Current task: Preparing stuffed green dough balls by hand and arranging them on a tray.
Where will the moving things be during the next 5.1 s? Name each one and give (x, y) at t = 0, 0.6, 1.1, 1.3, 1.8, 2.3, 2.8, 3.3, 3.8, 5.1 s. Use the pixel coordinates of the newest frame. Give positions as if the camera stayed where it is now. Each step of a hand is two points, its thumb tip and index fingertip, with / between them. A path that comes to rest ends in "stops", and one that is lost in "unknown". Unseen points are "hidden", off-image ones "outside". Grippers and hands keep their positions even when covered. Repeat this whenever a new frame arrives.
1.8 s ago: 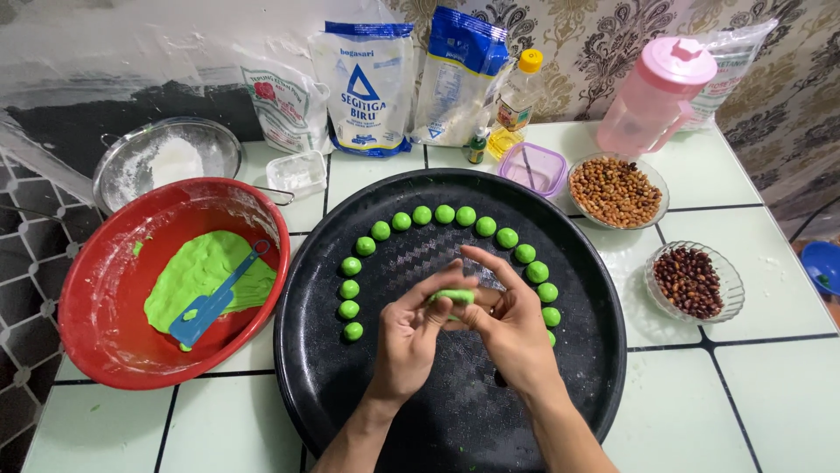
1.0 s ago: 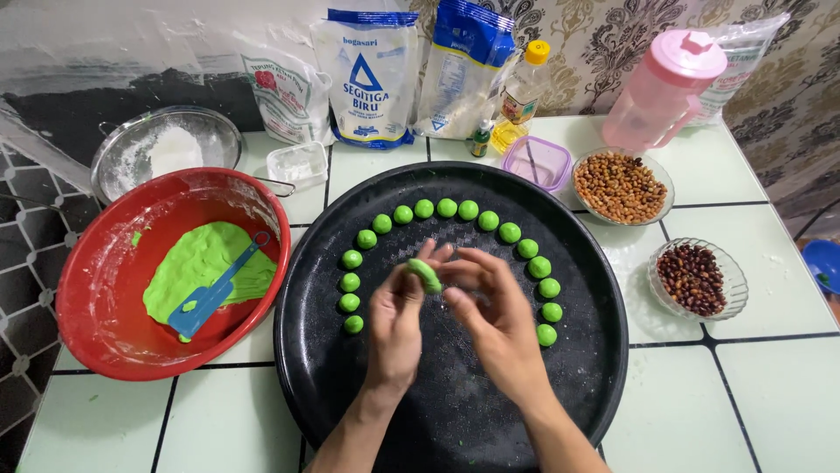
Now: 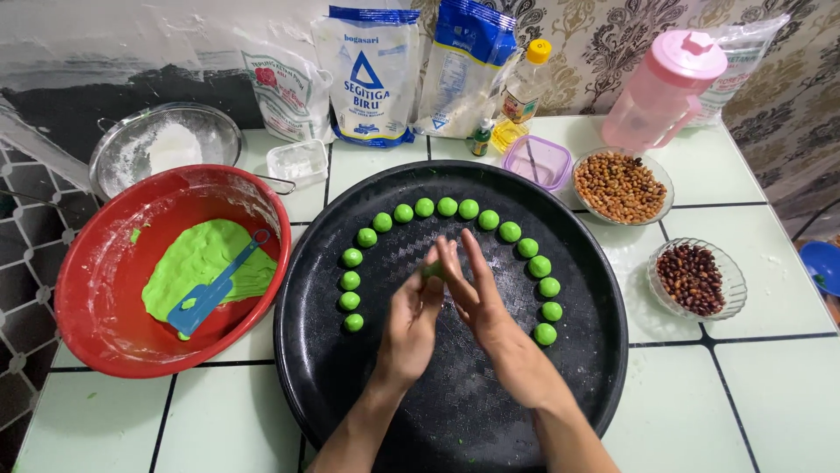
small piece of green dough: (432, 269) (448, 287) (457, 294) (455, 289) (415, 265) (461, 287) (450, 282) (426, 271) (457, 296) (458, 288)
left hand: (441, 280)/(446, 244) (452, 296)/(459, 265) (459, 294)/(474, 279) (433, 275)/(453, 272) (430, 272)/(433, 245) (439, 288)/(449, 239) (419, 268)/(451, 267) (421, 269)/(445, 259) (472, 305)/(481, 274) (468, 298)/(459, 246)
right hand: (486, 313)/(466, 235) (453, 289)/(447, 252) (459, 294)/(473, 250) (466, 289)/(479, 246) (479, 299)/(453, 243) (455, 297)/(468, 242) (469, 284)/(475, 242) (484, 274)/(485, 251) (452, 307)/(463, 240) (455, 295)/(470, 234)

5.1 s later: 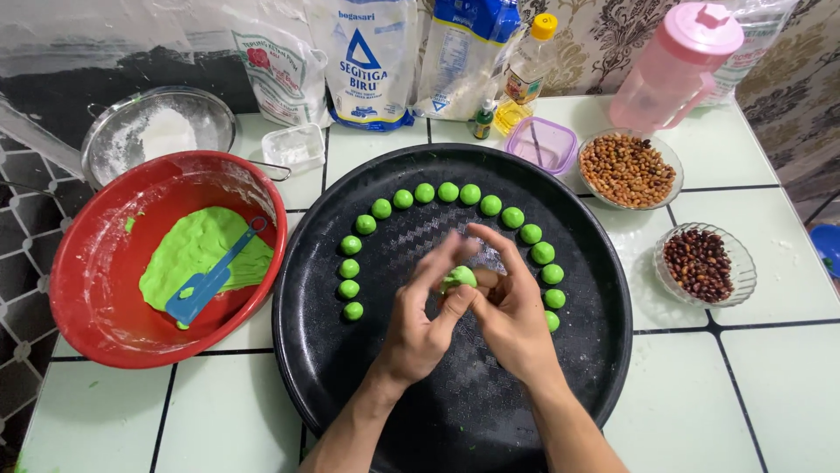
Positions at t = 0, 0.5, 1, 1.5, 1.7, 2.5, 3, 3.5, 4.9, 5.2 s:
small piece of green dough: (459, 279) (465, 260) (429, 266) (461, 280) (456, 287) (431, 260) (460, 287) stops
left hand: (470, 289)/(460, 235) (434, 269)/(466, 241) (424, 261)/(437, 222) (465, 289)/(477, 255) (454, 285)/(470, 269) (427, 259)/(446, 243) (470, 301)/(483, 259) (469, 301)/(480, 270) (470, 300)/(485, 270) (439, 275)/(451, 268)
right hand: (456, 286)/(471, 223) (484, 257)/(484, 217) (478, 266)/(472, 230) (457, 288)/(471, 232) (454, 292)/(466, 238) (487, 262)/(483, 232) (455, 291)/(464, 231) stops

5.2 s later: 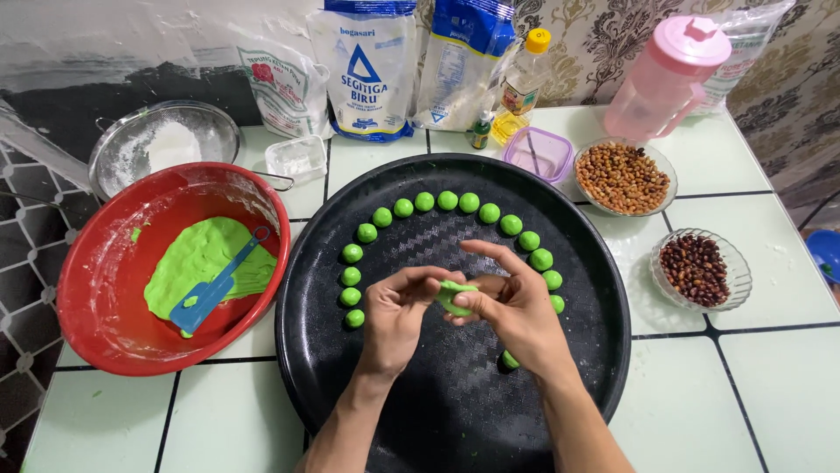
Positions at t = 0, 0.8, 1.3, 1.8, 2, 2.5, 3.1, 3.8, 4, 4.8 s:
small piece of green dough: (455, 296) (429, 269) (459, 293) (452, 274) (459, 255) (435, 270) (464, 294) (426, 268) (438, 276) (462, 292)
left hand: (440, 280)/(451, 273) (419, 271)/(440, 250) (469, 311)/(479, 272) (428, 269)/(451, 260) (463, 291)/(460, 243) (421, 272)/(435, 239) (460, 294)/(468, 279) (426, 269)/(437, 246) (430, 276)/(455, 255) (471, 294)/(480, 279)
right hand: (456, 300)/(463, 243) (454, 288)/(456, 237) (455, 293)/(464, 239) (468, 277)/(477, 236) (456, 290)/(487, 219) (448, 292)/(454, 237) (449, 300)/(461, 240) (495, 272)/(478, 238) (460, 286)/(462, 237) (457, 307)/(467, 231)

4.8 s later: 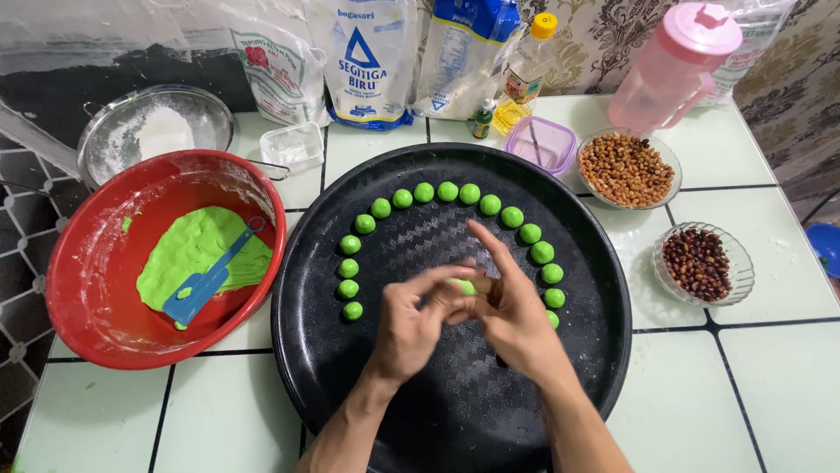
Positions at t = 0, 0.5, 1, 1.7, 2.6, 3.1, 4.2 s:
small piece of green dough: (462, 286) (411, 256) (451, 275) (430, 251) (460, 294) (462, 254) (457, 289)
left hand: (471, 290)/(480, 274) (429, 261)/(433, 235) (445, 284)/(440, 225) (438, 261)/(442, 232) (464, 305)/(484, 275) (436, 279)/(457, 241) (438, 275)/(453, 263)
right hand: (456, 302)/(468, 224) (499, 288)/(459, 225) (453, 288)/(462, 233) (462, 292)/(458, 216) (455, 297)/(468, 232) (488, 259)/(491, 215) (460, 291)/(471, 245)

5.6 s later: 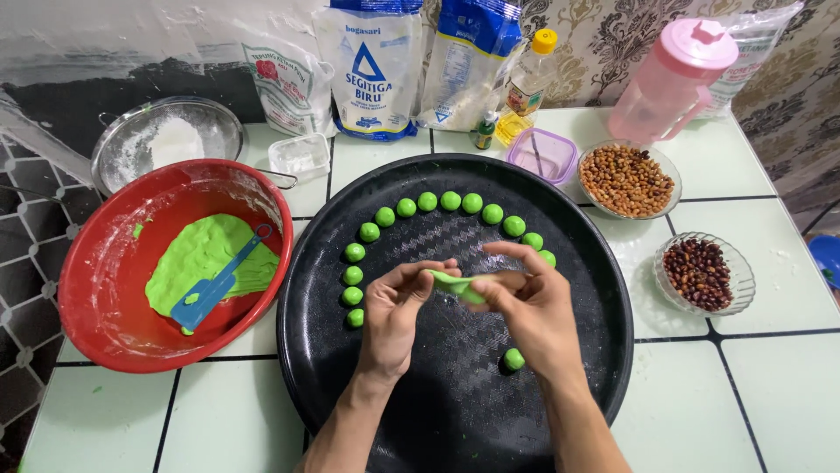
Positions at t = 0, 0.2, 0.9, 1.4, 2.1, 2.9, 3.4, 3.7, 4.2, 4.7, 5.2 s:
small piece of green dough: (457, 285) (465, 256) (418, 264) (424, 272) (461, 282) (427, 261) (452, 282) (460, 291) (427, 258) (469, 279) (460, 289)
left hand: (431, 275)/(446, 265) (438, 273)/(457, 245) (418, 271)/(411, 248) (428, 276)/(429, 254) (417, 295)/(454, 236) (431, 268)/(433, 239) (425, 287)/(463, 259) (460, 292)/(468, 274) (424, 265)/(428, 240) (448, 316)/(479, 261) (450, 285)/(461, 271)
right hand: (473, 285)/(484, 244) (468, 280)/(490, 220) (511, 276)/(492, 222) (517, 270)/(492, 220) (464, 284)/(476, 236) (476, 290)/(466, 238) (450, 292)/(458, 237) (458, 296)/(471, 243) (459, 324)/(475, 235) (454, 294)/(465, 234) (448, 306)/(459, 255)

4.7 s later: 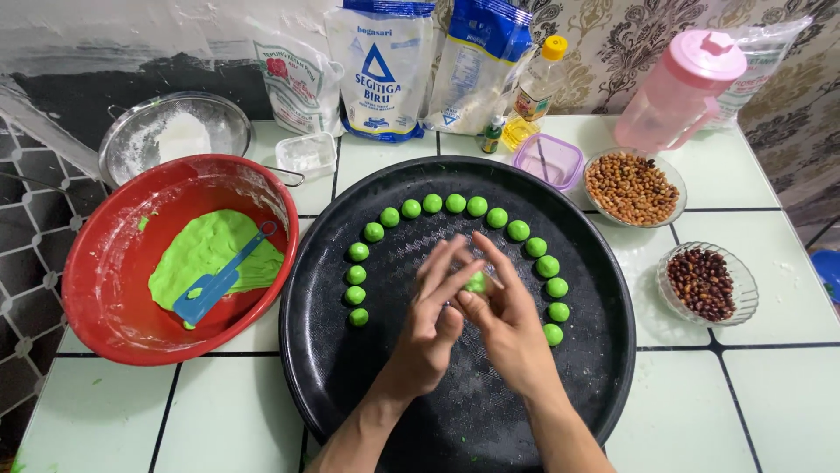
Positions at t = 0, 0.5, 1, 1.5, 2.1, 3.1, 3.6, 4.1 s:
small piece of green dough: (474, 281) (464, 291) (436, 264) (430, 276) (464, 289) (470, 281) (465, 266) (422, 270)
left hand: (454, 317)/(484, 264) (454, 286)/(465, 273) (426, 269)/(432, 242) (423, 269)/(441, 258) (468, 295)/(474, 268) (453, 296)/(474, 262) (428, 286)/(463, 251) (451, 285)/(425, 239)
right hand: (458, 296)/(471, 237) (452, 308)/(464, 257) (492, 292)/(489, 239) (469, 292)/(469, 242) (461, 301)/(481, 241) (465, 288)/(476, 245) (490, 275)/(496, 230) (495, 315)/(491, 243)

